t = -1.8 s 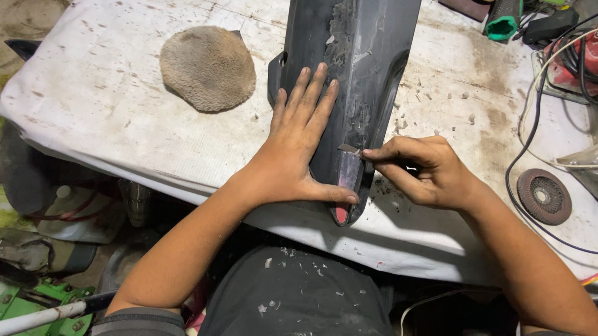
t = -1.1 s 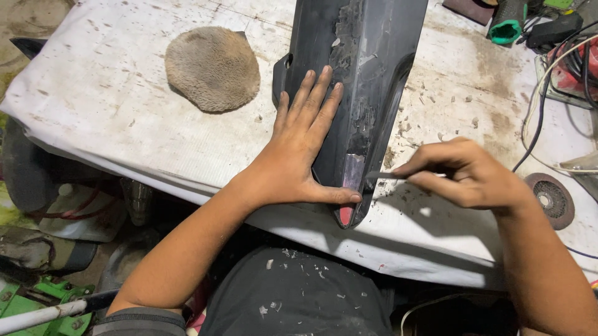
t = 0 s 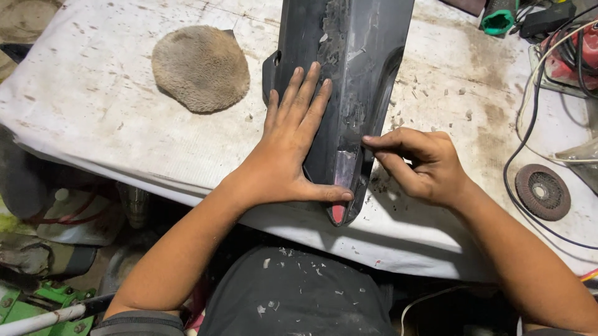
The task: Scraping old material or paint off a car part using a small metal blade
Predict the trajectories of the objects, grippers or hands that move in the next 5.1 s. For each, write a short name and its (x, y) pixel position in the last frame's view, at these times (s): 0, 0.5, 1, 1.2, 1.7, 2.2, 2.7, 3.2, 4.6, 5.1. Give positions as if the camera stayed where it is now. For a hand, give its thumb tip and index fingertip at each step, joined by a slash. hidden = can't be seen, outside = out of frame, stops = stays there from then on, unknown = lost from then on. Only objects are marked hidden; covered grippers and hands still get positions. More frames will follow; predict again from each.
small metal blade: (356, 140) (348, 148) (345, 166) (355, 138) (344, 149) (336, 150) (333, 151) (376, 109) hidden hidden
left hand: (352, 201)/(330, 82) (351, 202)/(329, 82) (352, 200)/(329, 81) (350, 202)/(329, 82) (352, 205)/(330, 82) (351, 207)/(330, 83) (351, 207)/(328, 83) (351, 203)/(333, 85) (345, 171)/(342, 161) (320, 167)/(347, 143)
right hand: (379, 151)/(369, 142) (375, 160)/(360, 152) (374, 176)/(358, 166) (376, 151)/(364, 136) (368, 164)/(356, 154) (361, 159)/(347, 152) (359, 161)/(344, 152) (401, 126)/(387, 116) (408, 24)/(398, 12) (405, 24)/(396, 15)

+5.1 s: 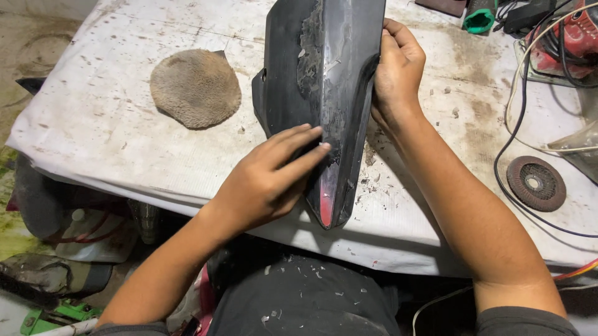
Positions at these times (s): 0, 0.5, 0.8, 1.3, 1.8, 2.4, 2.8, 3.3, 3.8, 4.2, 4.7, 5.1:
small metal blade: hidden hidden hidden (353, 94) (332, 114) (328, 148) (334, 121) (330, 156) (340, 143) (336, 154) (318, 208) (371, 120)
left hand: (304, 171)/(326, 147) (333, 207)/(320, 122) (344, 217)/(315, 110) (345, 216)/(314, 108) (342, 218)/(304, 108) (342, 218)/(304, 108) (341, 218)/(303, 106) (342, 218)/(304, 108) (341, 219)/(304, 107) (340, 219)/(304, 108) (340, 224)/(304, 108) (338, 228)/(302, 109)
right hand: (381, 32)/(371, 24) (380, 37)/(379, 19) (443, 13)/(441, 3) (370, 104)/(356, 90) (356, 124)/(342, 113) (355, 155)/(340, 146) (356, 133)/(343, 119) (357, 163)/(338, 154) (362, 155)/(346, 138) (363, 162)/(344, 155) (346, 211)/(328, 209) (389, 128)/(374, 115)

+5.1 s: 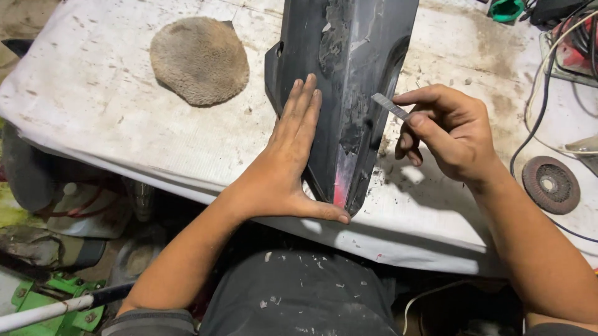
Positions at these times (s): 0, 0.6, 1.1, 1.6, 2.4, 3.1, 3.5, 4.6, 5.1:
small metal blade: (392, 107) (367, 118) (343, 130) (336, 158) (337, 149) (336, 145) (339, 147) (340, 148) (333, 149)
left hand: (348, 221)/(320, 91) (348, 190)/(327, 95) (341, 214)/(322, 100) (342, 212)/(324, 98) (343, 218)/(324, 98) stops
right hand: (411, 118)/(396, 103) (385, 127)/(371, 112) (367, 141)/(352, 127) (364, 160)/(337, 155) (367, 147)/(344, 143) (365, 149)/(343, 142) (369, 152)/(345, 144) (365, 150)/(351, 147) (358, 155)/(343, 146)

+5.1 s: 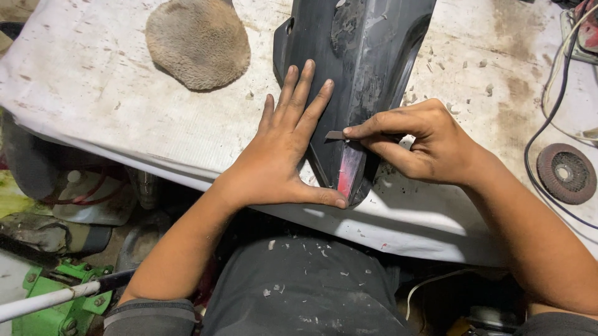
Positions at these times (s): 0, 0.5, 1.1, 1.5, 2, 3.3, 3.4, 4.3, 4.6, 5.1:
small metal blade: (338, 135) (354, 135) (342, 139) (381, 119) (372, 120) (367, 137) (357, 146) (361, 154) (374, 111) (455, 24)
left hand: (347, 209)/(330, 81) (346, 206)/(329, 81) (345, 207)/(330, 83) (346, 207)/(330, 80) (346, 206)/(330, 81) (350, 204)/(330, 83) (350, 207)/(331, 82) (348, 205)/(330, 82) (348, 206)/(329, 81) (358, 197)/(347, 97)
right hand: (365, 141)/(349, 133) (379, 137)/(365, 136) (369, 139)/(352, 138) (405, 121)/(386, 114) (387, 132)/(391, 149) (380, 149)/(381, 163) (372, 157)/(381, 174) (379, 159)/(376, 174) (389, 123)/(388, 135) (457, 41)/(451, 57)

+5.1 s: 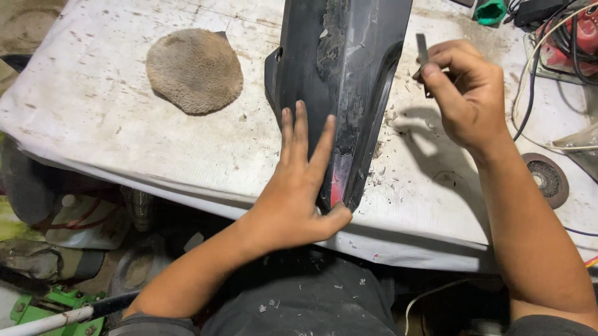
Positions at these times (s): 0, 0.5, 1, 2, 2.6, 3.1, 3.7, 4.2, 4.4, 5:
black plastic fairing panel with red tip: (340, 75) (353, 87) (338, 108) (419, 230) (396, 230) (392, 226) (392, 221) stops
small metal blade: (422, 51) (416, 40) (412, 31) (332, 104) (311, 115) (312, 114) (301, 110) stops
left hand: (346, 208)/(331, 116) (310, 205)/(337, 159) (222, 141)/(227, 68) (352, 168)/(326, 51) (298, 118)/(304, 105) (293, 124)/(297, 113) (289, 122)/(295, 109) stops
right hand: (425, 66)/(422, 79) outside (423, 43)/(420, 61) (353, 104)/(345, 105) (329, 112)/(317, 107) (324, 112)/(320, 101) (313, 103)/(313, 95) stops

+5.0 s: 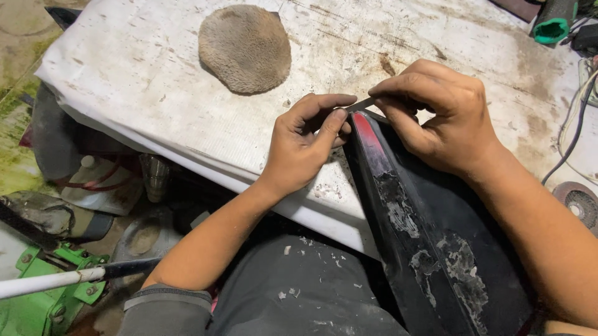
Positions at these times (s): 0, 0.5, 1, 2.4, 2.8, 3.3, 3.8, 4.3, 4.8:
small metal blade: (361, 105) (361, 107) (359, 104) (358, 107) (358, 108) (361, 119) (361, 106) (363, 114) (358, 103)
left hand: (345, 114)/(353, 102) (345, 115)/(353, 105) (343, 114)/(351, 103) (344, 116)/(356, 103) (345, 117)/(356, 103) (350, 129)/(363, 111) (346, 117)/(353, 101) (350, 127)/(357, 105) (345, 115)/(354, 96)
right hand: (379, 96)/(377, 93) (378, 98)/(376, 94) (378, 94)/(374, 91) (372, 101)/(372, 93) (374, 100)/(372, 95) (381, 106)/(374, 105) (377, 94)/(377, 91) (376, 99)/(378, 97) (373, 93)/(375, 87)

